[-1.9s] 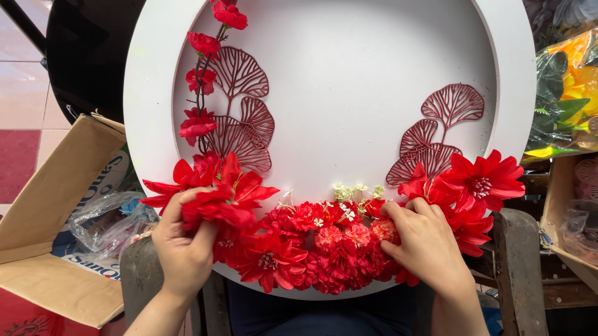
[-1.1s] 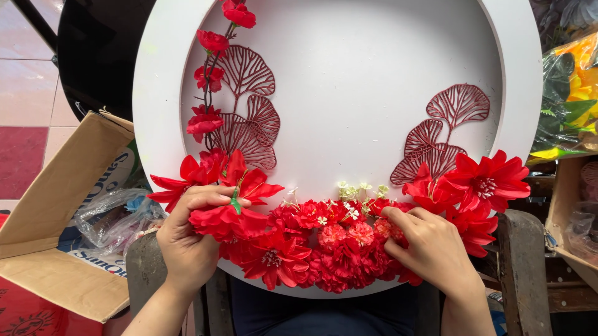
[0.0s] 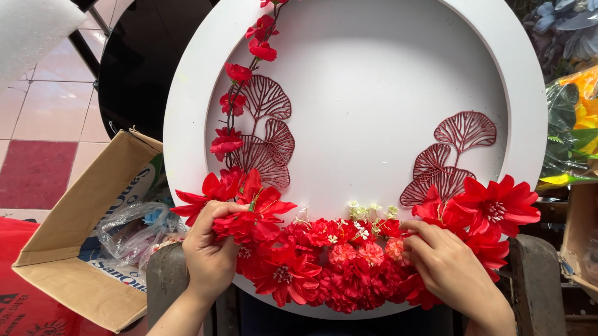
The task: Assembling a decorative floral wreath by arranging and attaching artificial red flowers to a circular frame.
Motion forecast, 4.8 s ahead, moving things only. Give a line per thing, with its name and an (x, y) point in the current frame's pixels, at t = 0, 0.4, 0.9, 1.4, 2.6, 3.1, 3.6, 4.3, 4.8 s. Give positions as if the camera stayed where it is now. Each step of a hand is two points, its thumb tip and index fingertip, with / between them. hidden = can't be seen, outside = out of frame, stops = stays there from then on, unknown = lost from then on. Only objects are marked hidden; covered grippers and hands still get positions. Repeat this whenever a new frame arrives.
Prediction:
small coral carnation: (396, 248) (393, 246) (320, 255) (319, 255) (324, 254) stops
small coral carnation: (370, 253) (370, 253) (370, 253) (370, 253) (395, 232) (384, 237) (387, 239) (384, 239) (382, 241)
right hand: (411, 252)/(409, 245) (409, 254)/(404, 243) (329, 263)/(331, 263) (324, 259)/(327, 253) (403, 246)/(403, 230) (391, 245)/(391, 236) (392, 244)/(396, 242) (391, 243)/(385, 234) (385, 245)/(383, 238)

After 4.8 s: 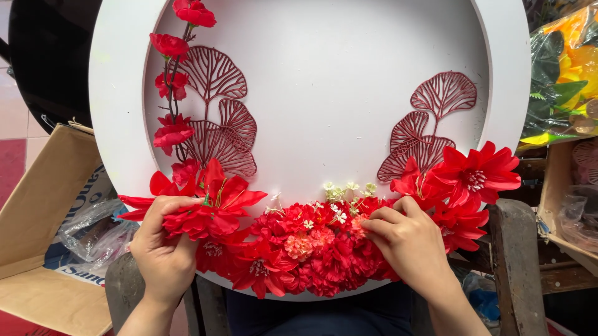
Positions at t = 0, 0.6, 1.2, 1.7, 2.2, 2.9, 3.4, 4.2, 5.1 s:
large red artificial flower: (199, 220) (199, 219) (200, 221) (241, 289) (325, 274) (321, 319) (319, 319) (315, 321) (313, 320)
small coral carnation: (298, 246) (298, 246) (298, 246) (298, 246) (298, 246) (298, 246) (298, 246) (300, 242) (330, 237)
small coral carnation: (321, 237) (321, 237) (340, 224) (393, 216) (400, 216) (342, 236) (332, 236) (338, 238) (338, 238)
left hand: (200, 215)/(198, 202) (198, 217)/(199, 203) (197, 217)/(198, 203) (243, 288)/(254, 282) (316, 278)/(330, 256) (312, 328)/(325, 324) (308, 329)/(322, 324) (302, 332)/(298, 327) (298, 330)/(309, 322)
right hand: (363, 230)/(361, 223) (317, 248)/(331, 239) (341, 239)/(352, 215) (392, 232)/(401, 209) (396, 228)/(404, 207) (350, 239)/(350, 227) (346, 240)/(344, 230) (305, 253)/(299, 240) (341, 247)/(337, 223)

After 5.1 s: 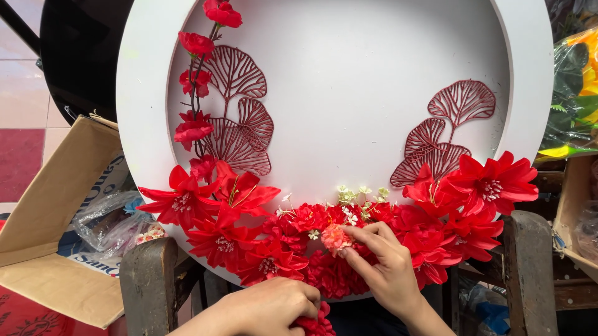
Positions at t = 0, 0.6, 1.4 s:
small coral carnation: (335, 239) (316, 244) (316, 250)
right hand: (346, 250)/(343, 226) (321, 253)/(324, 250) (337, 215)/(344, 208)

